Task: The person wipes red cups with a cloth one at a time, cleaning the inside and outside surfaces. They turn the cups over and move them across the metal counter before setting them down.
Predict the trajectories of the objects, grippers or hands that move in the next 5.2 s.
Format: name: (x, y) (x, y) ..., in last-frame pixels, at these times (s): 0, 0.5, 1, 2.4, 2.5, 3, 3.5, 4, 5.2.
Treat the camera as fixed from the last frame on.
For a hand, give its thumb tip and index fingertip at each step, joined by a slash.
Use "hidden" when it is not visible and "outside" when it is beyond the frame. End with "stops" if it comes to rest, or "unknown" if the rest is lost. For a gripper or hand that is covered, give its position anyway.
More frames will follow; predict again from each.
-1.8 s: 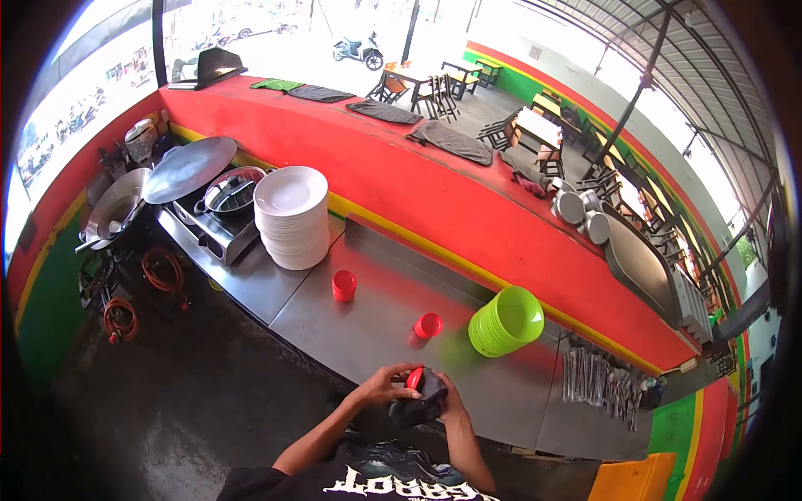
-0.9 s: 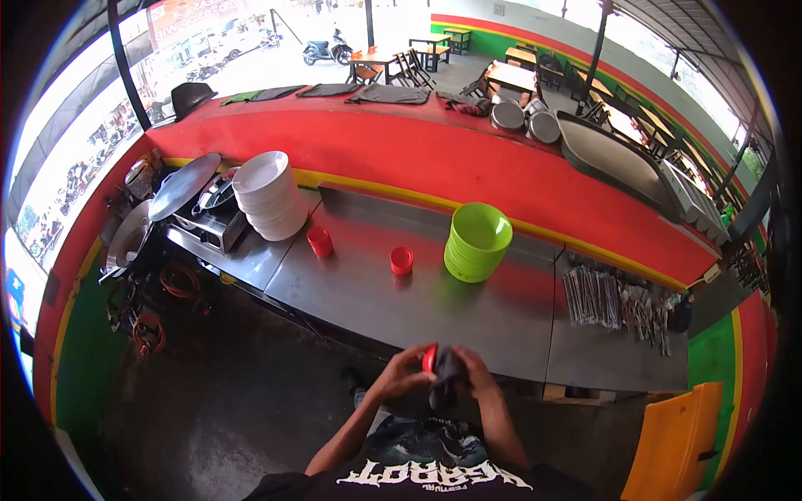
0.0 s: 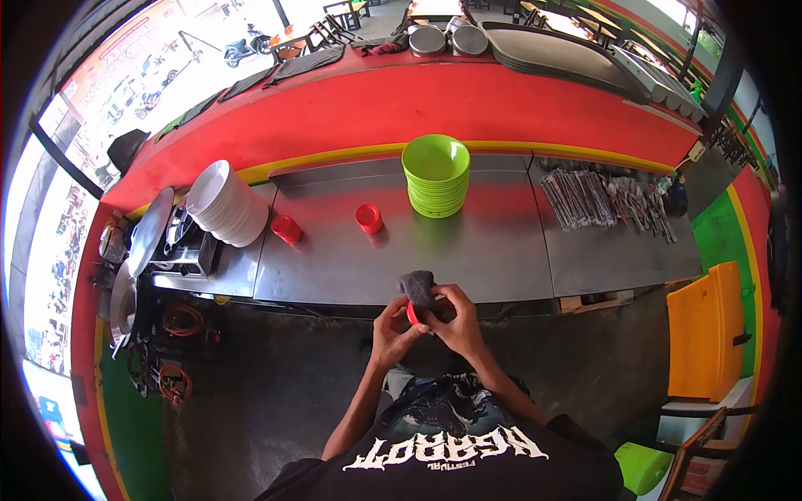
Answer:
small red plastic cup: (412, 312) (394, 304) (421, 309) (431, 319) (433, 315) (439, 316) (438, 321) (432, 333) (440, 325)
dark grey cloth: (420, 289) (412, 297) (428, 292) (440, 300) (444, 298) (449, 300) (449, 305) (446, 315) (455, 306)
left hand: (426, 327)/(413, 295) (400, 309)/(390, 286) (402, 306)/(409, 302) (418, 313)/(426, 311) (419, 312)/(426, 307) (425, 312)/(433, 309) (423, 310)/(436, 308) (422, 313)/(430, 315) (428, 301)/(432, 311)
right hand: (425, 313)/(433, 294) (420, 330)/(423, 296) (437, 316)/(442, 293) (445, 310)/(446, 292) (450, 305)/(451, 289) (455, 303)/(457, 292) (453, 309)/(456, 297) (443, 323)/(449, 309) (449, 314)/(453, 299)

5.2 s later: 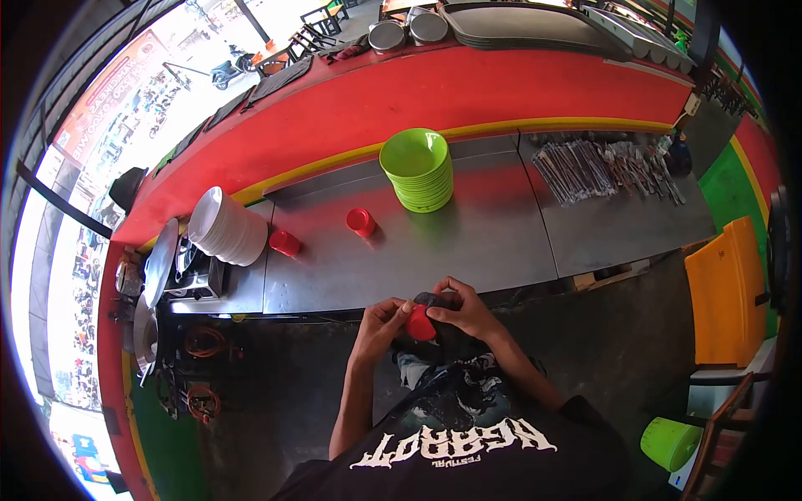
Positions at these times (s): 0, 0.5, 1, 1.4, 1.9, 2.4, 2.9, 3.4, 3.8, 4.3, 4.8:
small red plastic cup: (421, 324) (422, 304) (417, 288) (430, 298) (408, 301) (353, 296) (312, 282) stops
small red plastic cup: (358, 219) (358, 219) (358, 219) (358, 219) (358, 219) (358, 219) (358, 219) (358, 219) (358, 219) (354, 219) (342, 245)
dark grey cloth: (436, 303) (441, 278) (447, 281) (447, 291) (429, 301) (366, 290) (338, 283) (338, 278) (352, 261) (360, 250) (354, 260)
left hand: (407, 302)/(415, 310) (394, 291)/(409, 294) (396, 291)/(410, 291) (437, 310)/(432, 304) (413, 316)/(403, 295) (348, 302)/(331, 277) (308, 281)/(293, 267) (308, 272)/(292, 261) (335, 227)/(332, 216) (341, 227)/(338, 216) (327, 252)/(326, 240)
right hand: (430, 312)/(434, 296) (450, 271)/(454, 263) (450, 286)/(457, 268) (441, 294)/(449, 278) (418, 296)/(423, 288) (356, 287)/(363, 280) (337, 273)/(347, 262) (336, 267)/(345, 255) (353, 247)/(371, 229) (355, 242)/(368, 218) (349, 259)/(354, 246)

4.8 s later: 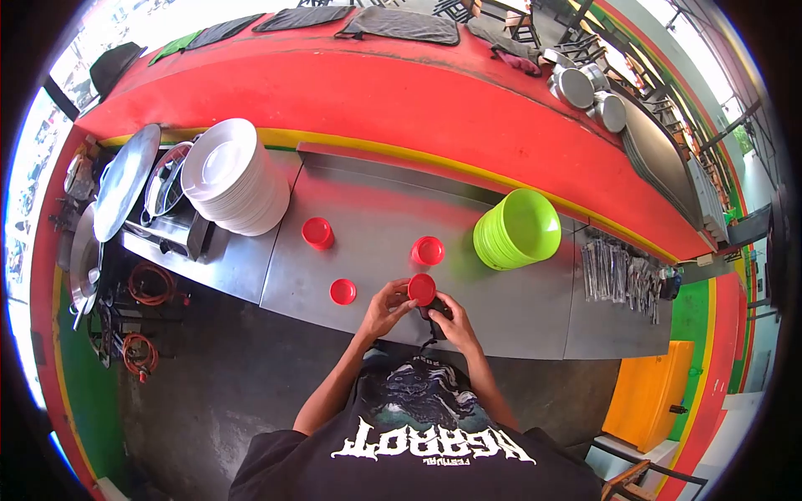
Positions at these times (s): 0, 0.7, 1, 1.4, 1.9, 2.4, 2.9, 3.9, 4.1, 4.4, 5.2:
small red plastic cup: (421, 289) (386, 312) (398, 332) (448, 364) (479, 401) (456, 391) (452, 391) (441, 408) (466, 404) (470, 402) (475, 402)
dark grey cloth: (434, 313) (400, 335) (420, 354) (478, 389) (501, 416) (484, 412) (472, 398) (466, 414) (487, 408) (493, 413) (493, 410)
left hand: (415, 303)/(411, 282) (383, 339)/(376, 300) (410, 360)/(391, 321) (465, 390)/(447, 362) (495, 429)/(486, 397) (465, 417)/(463, 389) (467, 417)/(453, 386) (458, 433)/(439, 407) (483, 428)/(465, 404) (489, 426)/(470, 402) (490, 425)/(479, 400)
right hand: (430, 313)/(433, 294) (392, 344)/(392, 326) (416, 365)/(412, 349) (481, 390)/(476, 373) (492, 421)/(490, 405) (478, 418)/(476, 406) (462, 400)/(461, 389) (466, 418)/(464, 405) (479, 416)/(478, 400) (487, 422)/(481, 406) (498, 413)/(488, 399)

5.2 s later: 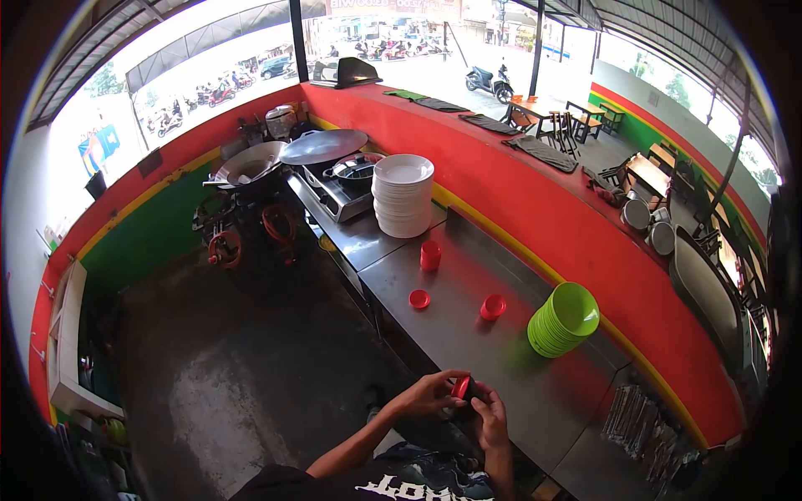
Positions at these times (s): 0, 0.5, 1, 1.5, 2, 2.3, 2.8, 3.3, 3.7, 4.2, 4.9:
small red plastic cup: (461, 388) (470, 388) (468, 383) (487, 390) (502, 389) (504, 367) (524, 395) (515, 395) (508, 396) (491, 395) (499, 407)
dark grey cloth: (472, 396) (481, 398) (479, 393) (499, 395) (506, 406) (527, 412) (533, 404) (522, 402) (508, 410) stops
left hand: (462, 403)/(468, 373) (470, 403)/(479, 373) (468, 400)/(473, 369) (479, 407)/(500, 372) (497, 409)/(511, 373) (491, 378)/(502, 338) (520, 412)/(535, 376) (511, 414)/(528, 380) (504, 415)/(523, 378) (496, 412)/(496, 385) (501, 408)/(499, 403)
right hand: (474, 399)/(475, 384) (477, 403)/(483, 388) (469, 400)/(478, 385) (501, 404)/(509, 387) (510, 415)/(519, 397) (539, 414)/(552, 398) (525, 417)/(544, 401) (517, 412)/(528, 394) (510, 414)/(520, 399) (505, 425)/(517, 404) (494, 425)/(513, 409)

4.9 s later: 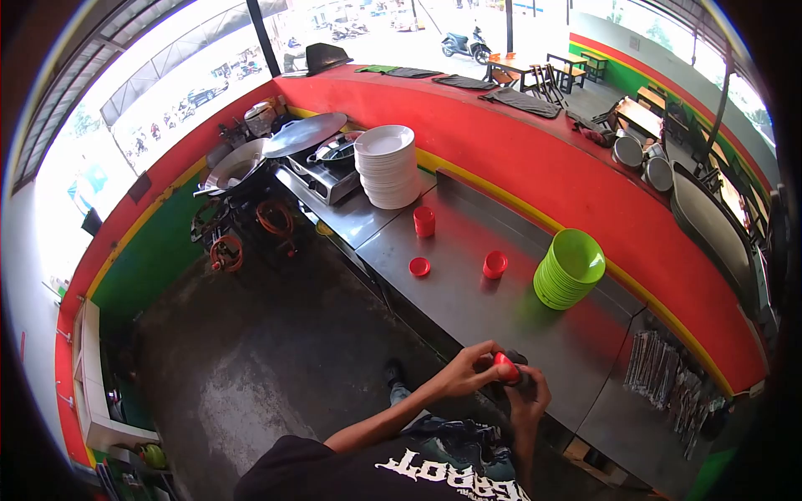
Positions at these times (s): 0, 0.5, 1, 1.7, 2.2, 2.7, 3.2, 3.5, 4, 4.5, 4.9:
small red plastic cup: (505, 367) (489, 388) (496, 377) (488, 381) (491, 376) (497, 368) (496, 379) (495, 369) (498, 368) (495, 377) (493, 376)
dark grey cloth: (515, 367) (498, 397) (502, 394) (496, 397) (501, 390) (502, 382) stops
left hand: (506, 367)/(505, 362) (493, 380)/(485, 380) (487, 369)/(496, 372) (483, 365)/(489, 378) (481, 365)/(487, 378) (484, 358)/(491, 372) (492, 364)/(503, 371) (488, 356)/(499, 360) (484, 359)/(496, 359) (488, 366)/(499, 365) (485, 370)/(500, 359)
right hand: (504, 386)/(522, 367) (499, 395)/(504, 380) (513, 386)/(510, 373) (504, 389)/(500, 377) (511, 379)/(502, 372) (517, 373)/(505, 361) (525, 370)/(502, 364) (514, 374)/(500, 365) (518, 372)/(510, 363) (518, 370)/(513, 365) (509, 375)/(514, 366)

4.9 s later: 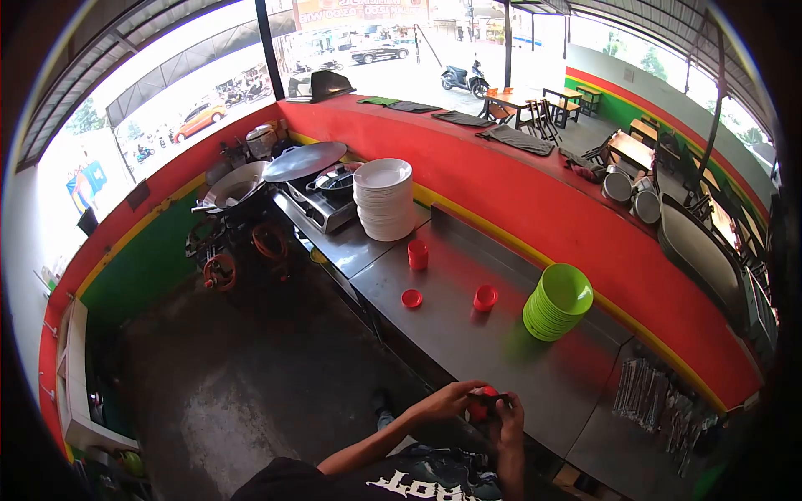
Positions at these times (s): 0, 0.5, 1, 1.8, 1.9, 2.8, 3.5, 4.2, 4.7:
small red plastic cup: (482, 402) (480, 394) (478, 400) (459, 380) (455, 376) (445, 358) (405, 304) (411, 296) (412, 297)
dark grey cloth: (493, 406) (488, 404) (487, 407) (479, 397) (476, 388) (456, 382) (412, 316) (413, 314) (445, 331)
left hand: (475, 397)/(490, 386) (476, 386)/(481, 384) (477, 388)/(483, 386) (475, 382)/(467, 377) (470, 378)/(463, 370) (450, 370)/(444, 339) (407, 310)/(400, 285) (411, 299)/(407, 277) (467, 294)/(470, 278)
right hand: (498, 401)/(503, 393) (494, 400)/(501, 386) (492, 403)/(499, 389) (473, 395)/(486, 386) (477, 388)/(488, 381) (463, 364)/(460, 365) (414, 303)/(416, 307) (426, 303)/(429, 305) (474, 308)/(488, 312)

